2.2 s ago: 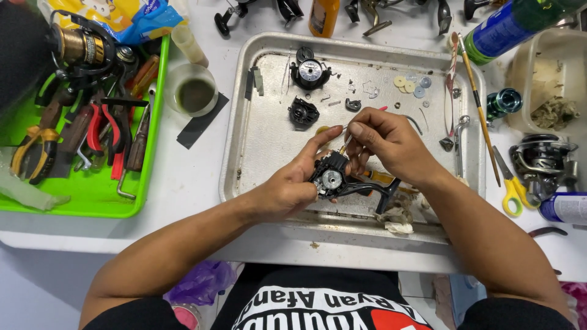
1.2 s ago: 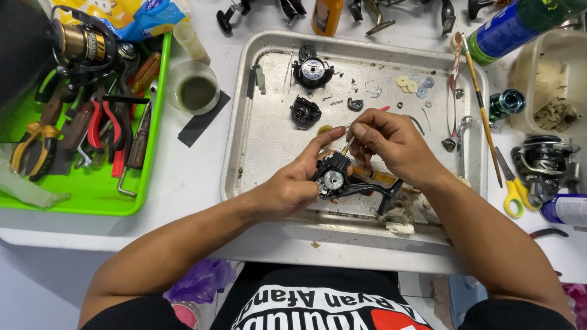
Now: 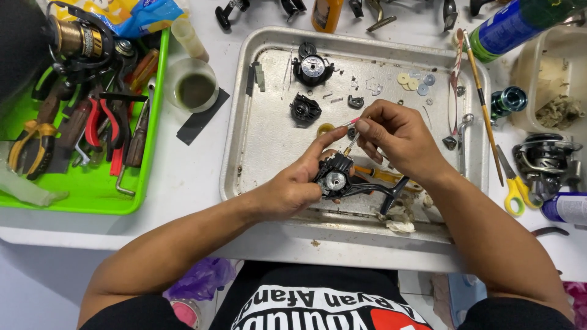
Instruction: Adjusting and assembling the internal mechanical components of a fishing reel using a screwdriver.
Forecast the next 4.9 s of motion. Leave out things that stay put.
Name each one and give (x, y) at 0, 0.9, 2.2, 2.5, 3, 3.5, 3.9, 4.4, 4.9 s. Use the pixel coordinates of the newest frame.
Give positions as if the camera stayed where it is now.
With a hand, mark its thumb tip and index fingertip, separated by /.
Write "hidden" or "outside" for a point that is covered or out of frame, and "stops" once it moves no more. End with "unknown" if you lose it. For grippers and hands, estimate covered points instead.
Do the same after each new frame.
black fishing reel body: (338, 179) (337, 183) (338, 179) (339, 179) (339, 167) (334, 157) (331, 156) (330, 155) (319, 156)
left hand: (314, 200)/(345, 133) (316, 198)/(348, 134) (314, 194)/(343, 127) (313, 192)/(340, 127) (314, 186)/(333, 118) (311, 175)/(327, 119) (310, 170)/(327, 121) (309, 168)/(324, 117) (292, 153)/(304, 118)
right hand: (358, 123)/(358, 133) (357, 135)/(363, 140) (358, 119)/(364, 148) (358, 118)/(363, 145) (363, 116)/(363, 139) (372, 109)/(366, 131) (372, 112)/(372, 137) (379, 124)/(384, 146) (378, 149)/(383, 155)

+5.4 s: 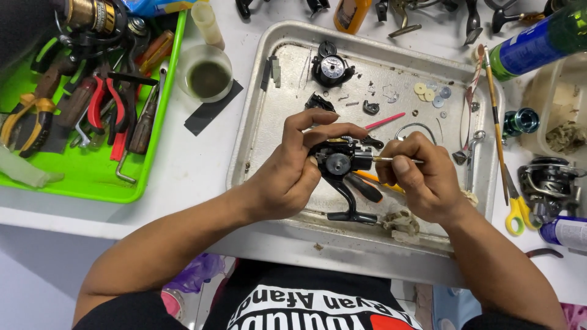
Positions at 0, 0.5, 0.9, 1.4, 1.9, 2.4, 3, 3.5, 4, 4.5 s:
black fishing reel body: (339, 162) (340, 161) (339, 162) (343, 158) (342, 159) (345, 159) (345, 161) (344, 160) (338, 138) (337, 163)
left hand: (314, 163)/(334, 121) (314, 165)/(334, 121) (313, 165)/(335, 122) (316, 160)/(333, 121) (313, 169)/(338, 128) (317, 167)/(337, 125) (317, 170)/(339, 126) (317, 169)/(340, 126) (317, 176)/(322, 91) (322, 128)/(365, 131)
right hand: (399, 160)/(400, 169) (395, 154)/(397, 167) (387, 157)/(386, 171) (399, 147)/(397, 162) (393, 147)/(382, 160) (398, 140)/(389, 154) (397, 147)/(386, 157) (398, 146)/(388, 156) (398, 121)/(375, 135) (424, 119)/(379, 113)

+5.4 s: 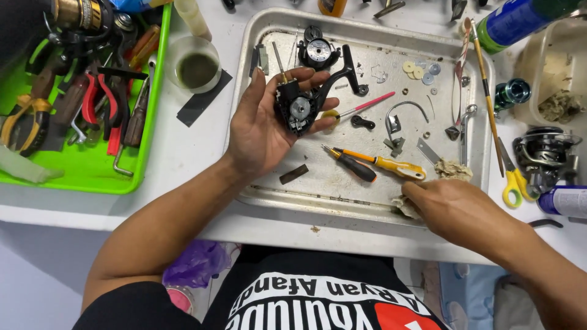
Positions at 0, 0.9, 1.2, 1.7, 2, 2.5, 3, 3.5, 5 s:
black fishing reel body: (299, 105) (288, 101) (288, 101) (290, 103) (292, 109) (310, 131) (308, 131) (312, 137) (311, 127)
black and orange screwdriver: (356, 167) (342, 162) (347, 171) (340, 183) (357, 165) (388, 128) (382, 131) (397, 135) (362, 141)
left hand: (259, 73)/(310, 72) (263, 76)/(302, 68) (259, 74)/(299, 67) (277, 88)/(298, 73) (302, 105)/(304, 99) (323, 137)/(330, 132) (330, 144)/(330, 138) (337, 148)/(340, 144) (302, 134)/(333, 98)
right hand: (418, 204)/(424, 209) (343, 171)/(355, 158) (350, 172)/(358, 165) (347, 190)/(345, 180) (356, 180)/(349, 161) (377, 140)/(386, 127) (376, 148)/(387, 136) (389, 156)/(384, 142) (360, 164)/(359, 152)

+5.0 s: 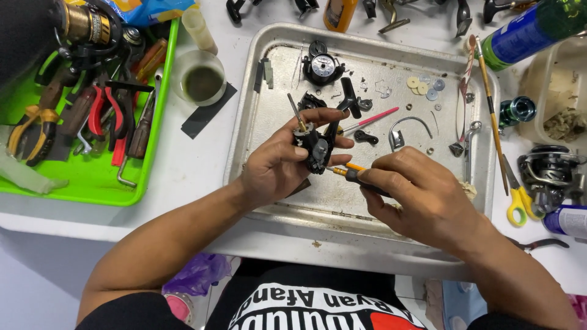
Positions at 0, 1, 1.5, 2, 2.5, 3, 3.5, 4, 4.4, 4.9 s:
black and orange screwdriver: (365, 180) (366, 178) (364, 174) (362, 171) stops
right hand: (363, 184)/(362, 173) (358, 197)/(371, 165) (374, 188)/(383, 160) (362, 186)/(383, 167) (362, 179)/(382, 168) (364, 179)/(393, 175) (364, 180)/(385, 167) (369, 177)/(378, 153) (369, 178)/(380, 159) (361, 179)/(381, 168)

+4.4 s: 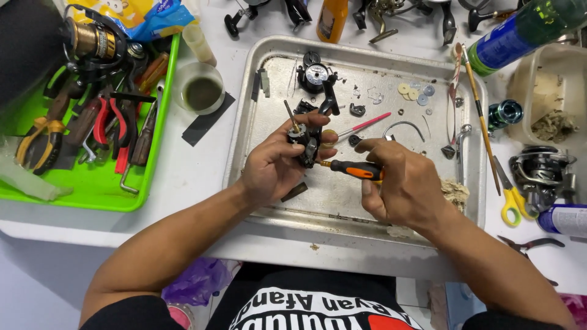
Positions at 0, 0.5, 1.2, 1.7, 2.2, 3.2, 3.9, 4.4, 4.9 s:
black and orange screwdriver: (355, 169) (354, 170) (354, 169) (354, 172) (354, 168) (357, 172) (353, 175) (352, 180) (350, 180)
left hand: (299, 154)/(322, 120) (300, 155)/(322, 121) (298, 154)/(322, 120) (297, 152)/(320, 118) (298, 155)/(321, 119) (299, 157)/(324, 125) (301, 156)/(322, 131) (299, 159)/(320, 132) (309, 164)/(325, 138)
right hand: (362, 179)/(372, 161) (354, 180)/(373, 170) (356, 181)/(369, 164) (351, 181)/(379, 176) (357, 181)/(372, 158) (359, 178)/(383, 173) (362, 186)/(371, 168) (345, 186)/(348, 169) (342, 184)/(343, 172)

